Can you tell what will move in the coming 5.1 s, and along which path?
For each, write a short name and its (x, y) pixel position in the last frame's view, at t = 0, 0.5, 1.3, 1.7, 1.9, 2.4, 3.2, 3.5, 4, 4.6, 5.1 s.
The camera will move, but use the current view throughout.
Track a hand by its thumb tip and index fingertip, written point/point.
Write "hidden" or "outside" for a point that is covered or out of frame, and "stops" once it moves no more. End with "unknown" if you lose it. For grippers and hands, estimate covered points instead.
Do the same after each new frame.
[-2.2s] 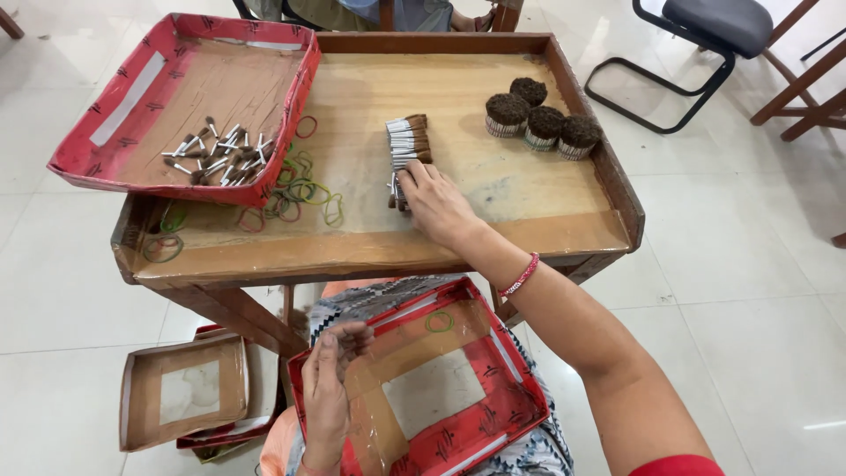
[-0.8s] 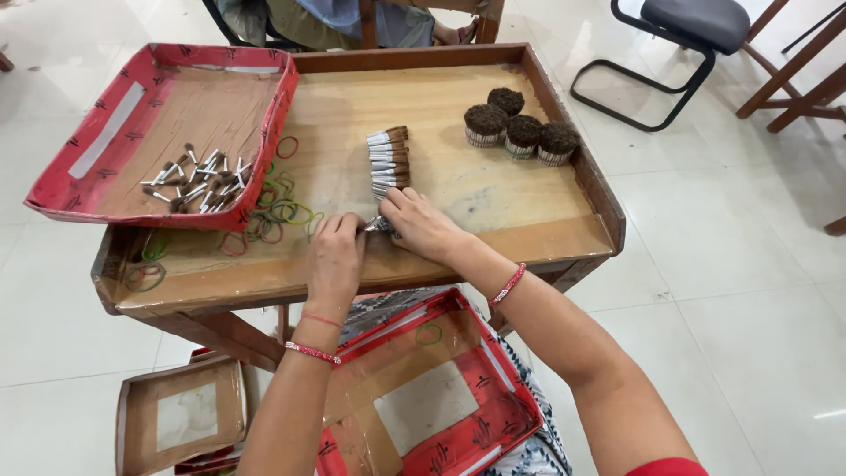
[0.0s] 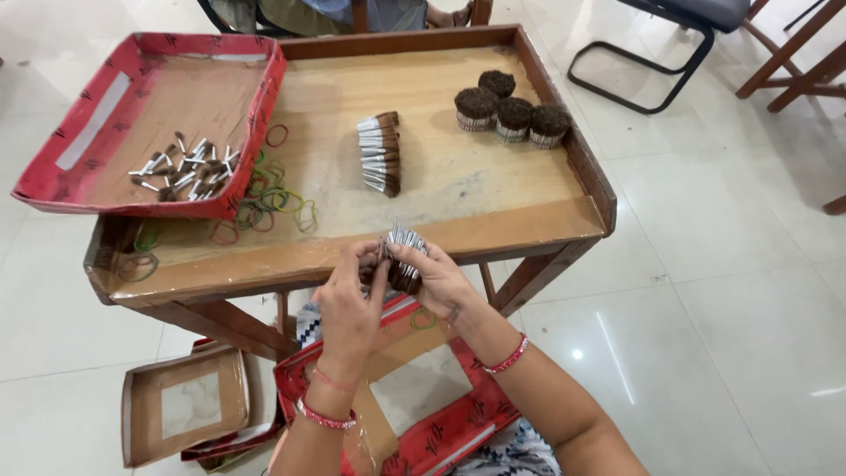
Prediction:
bunch of brown brush heads with silver ferrules: (403, 258) (413, 343) (429, 354) (457, 379) (455, 380) (419, 305) (403, 323) (411, 341) (417, 366) (410, 357) (408, 358)
green rubber band: (423, 317) (423, 317) (423, 317) (421, 305) (420, 280) hidden hidden hidden hidden hidden hidden
left hand: (382, 261)/(373, 249) (422, 375)/(396, 298) (415, 339)/(414, 307) (424, 326)/(429, 308) (410, 287)/(412, 269) (371, 279)/(380, 257) (353, 303)/(369, 274) (411, 318)/(404, 290) (397, 319)/(390, 290) (395, 323)/(388, 294) (402, 326)/(394, 300)
right hand: (396, 246)/(386, 245) (403, 340)/(390, 334) (415, 349)/(409, 344) (447, 367)/(444, 361) (441, 363)/(436, 362) (443, 276)/(417, 274) (420, 297)/(396, 295) (412, 309)/(384, 293) (410, 323)/(386, 309) (401, 325)/(372, 321) (407, 327)/(381, 316)

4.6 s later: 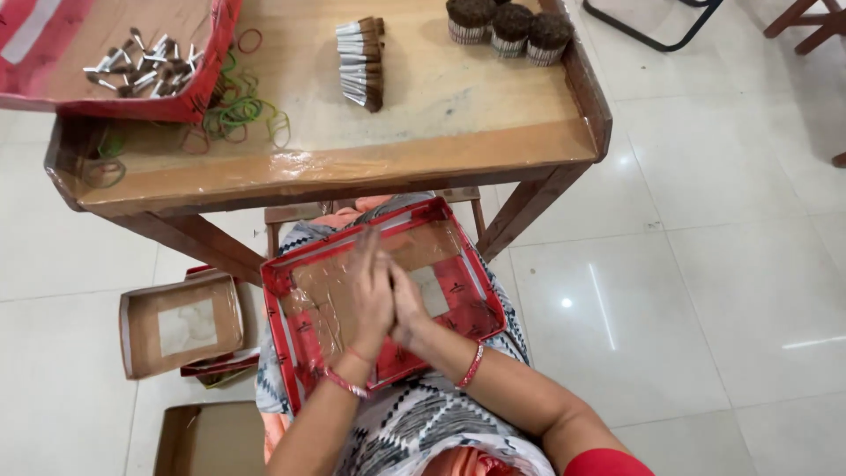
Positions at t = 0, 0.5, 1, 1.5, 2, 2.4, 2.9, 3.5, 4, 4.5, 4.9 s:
bunch of brown brush heads with silver ferrules: (391, 291) (389, 292) (388, 297) (391, 299) (396, 299) (411, 307) (414, 315) (406, 297) (421, 294) (430, 304) (404, 295)
left hand: (376, 256)/(371, 227) (383, 259)/(377, 234) (384, 262)/(382, 236) (384, 261)/(382, 237) (390, 264)/(387, 239) (383, 257)/(377, 235) (384, 261)/(380, 242) (390, 262)/(391, 243) (403, 257)/(399, 235) stops
right hand: (384, 259)/(355, 256) (390, 262)/(365, 252) (392, 263)/(368, 256) (393, 263)/(368, 256) (398, 263)/(375, 252) (401, 265)/(380, 256) (396, 271)/(370, 263) (392, 264)/(363, 264) (408, 258)/(382, 250) (418, 261)/(391, 253) (413, 266)/(386, 259)

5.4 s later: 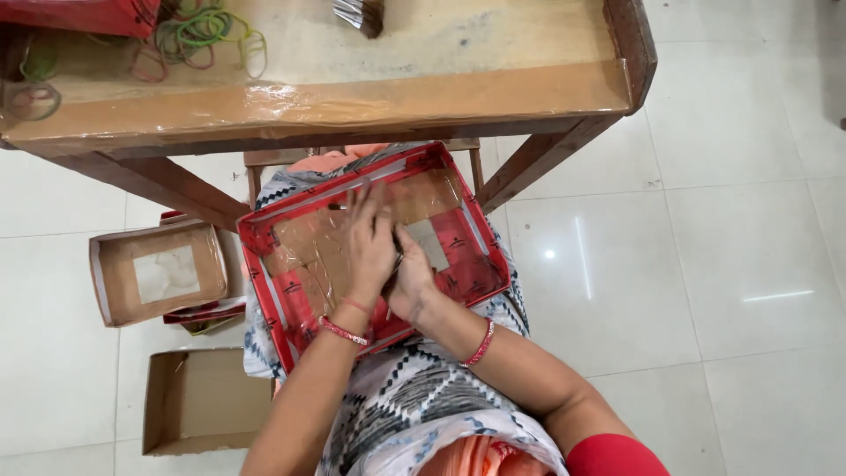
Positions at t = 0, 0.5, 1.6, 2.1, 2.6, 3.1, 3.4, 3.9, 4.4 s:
bunch of brown brush heads with silver ferrules: (395, 254) (399, 250) (398, 250) (396, 240) (400, 249) (414, 255) (411, 258) (421, 257) (427, 260)
left hand: (388, 212)/(383, 185) (404, 216)/(403, 191) (396, 207)/(390, 181) (401, 207)/(400, 181) (393, 209)/(391, 185) (404, 218)/(406, 193) stops
right hand: (408, 221)/(377, 214) (412, 215)/(381, 205) (410, 213)/(376, 203) (408, 203)/(377, 198) (417, 209)/(376, 206) (427, 210)/(386, 201) stops

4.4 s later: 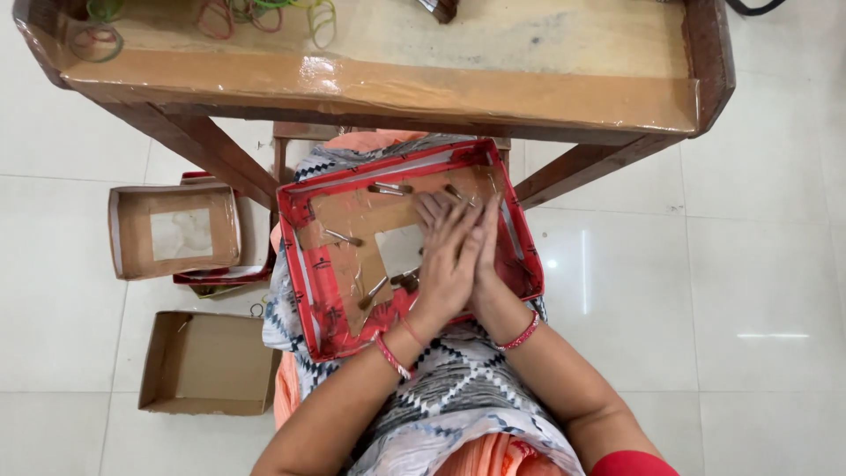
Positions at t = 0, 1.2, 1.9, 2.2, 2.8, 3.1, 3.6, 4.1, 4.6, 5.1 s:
bunch of brown brush heads with silver ferrules: (471, 258) (446, 251) (461, 253) (463, 251) (436, 253) (437, 264) (438, 264) (428, 252) (442, 252) (425, 255)
left hand: (459, 217)/(458, 191) (463, 216)/(460, 188) (447, 212)/(445, 186) (446, 208)/(445, 181) (410, 249)/(406, 179) (409, 262)/(411, 185) (420, 265)/(431, 193) (441, 214)/(438, 180) (445, 204)/(436, 177) (381, 255)/(383, 232)
right hand: (485, 206)/(432, 191) (491, 203)/(443, 197) (482, 201)/(423, 196) (472, 204)/(423, 196) (502, 251)/(427, 208) (514, 261)/(431, 211) (500, 245)/(429, 205) (468, 215)/(419, 197) (461, 213)/(429, 194) (434, 232)/(417, 223)

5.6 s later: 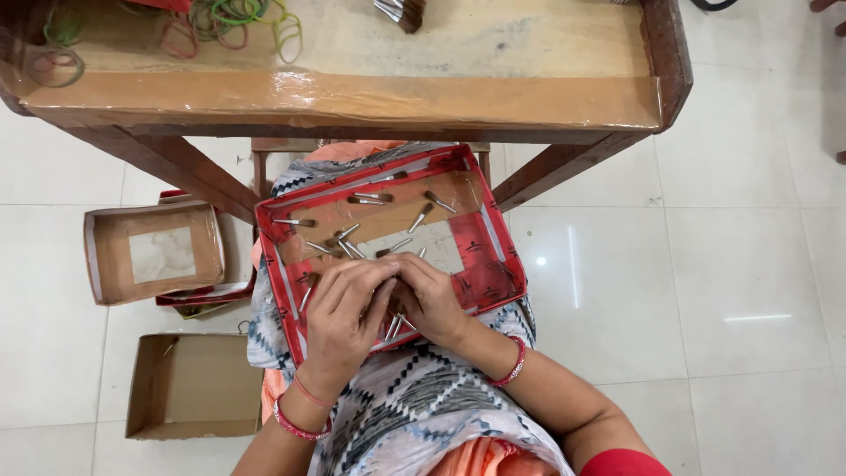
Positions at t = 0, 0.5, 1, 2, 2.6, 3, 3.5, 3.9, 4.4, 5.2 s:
bunch of brown brush heads with silver ferrules: (390, 291) (386, 284) (400, 266) (384, 290) (411, 285) (407, 282) (405, 275) (396, 280) stops
bunch of brown brush heads with silver ferrules: (399, 12) (399, 12) (399, 12) (399, 12) (399, 12) (399, 12) (399, 12) (399, 12) outside (393, 22)
red cardboard tray with a white patch: (391, 253) (391, 253) (391, 253) (391, 253) (391, 253) (391, 253) (391, 253) (391, 253) (391, 253) (405, 267)
left hand: (388, 284)/(388, 266) (372, 274)/(363, 259) (405, 285)/(394, 266) (376, 289)/(369, 279) (390, 297)/(400, 278) (395, 292)/(395, 283) (369, 279)/(372, 267) (360, 280)/(364, 267) (361, 287)/(364, 275) (302, 277)/(275, 235)
right hand: (396, 280)/(384, 264) (385, 280)/(376, 272) (433, 230)/(393, 229) (392, 281)/(378, 269) (445, 258)/(435, 224) (421, 295)/(411, 272) (458, 240)/(458, 220) (414, 77)/(415, 1) outside (391, 54)/(393, 15)

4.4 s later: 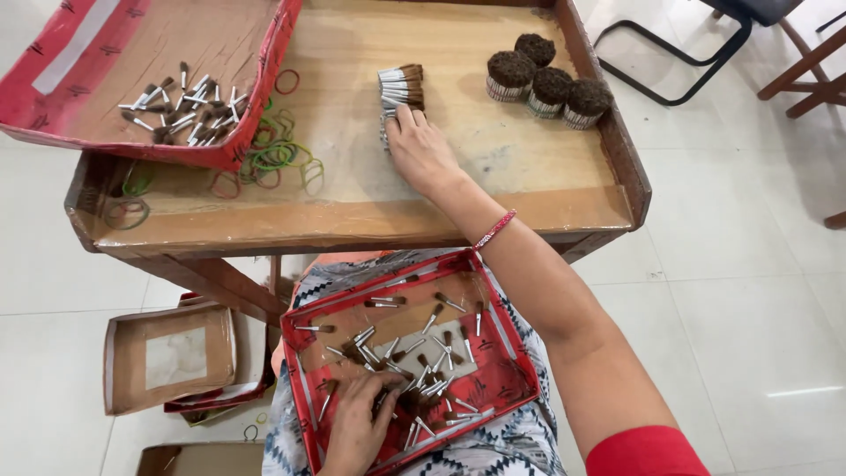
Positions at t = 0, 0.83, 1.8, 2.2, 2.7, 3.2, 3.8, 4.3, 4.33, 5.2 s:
bunch of brown brush heads with silver ferrules: (399, 132) (412, 173) (413, 359) (411, 363) (403, 340) (427, 348) (439, 355) (437, 361) (437, 362) (416, 343)
red cardboard tray with a white patch: (410, 362) (432, 366) (444, 357) stops
left hand: (395, 393)/(396, 380) (336, 387)/(311, 348) (434, 394)/(428, 319) (435, 395)/(437, 330) (357, 310)/(381, 288) (431, 315)/(433, 292) (412, 303)/(405, 275) (414, 307)/(406, 280) (412, 305)/(403, 277) (407, 300)/(404, 274)
right hand: (395, 139)/(390, 122) (409, 189)/(410, 162) (398, 356)/(385, 346) (396, 348)/(387, 330) (423, 311)/(397, 303) (434, 310)/(404, 297) (426, 305)/(393, 297) stops

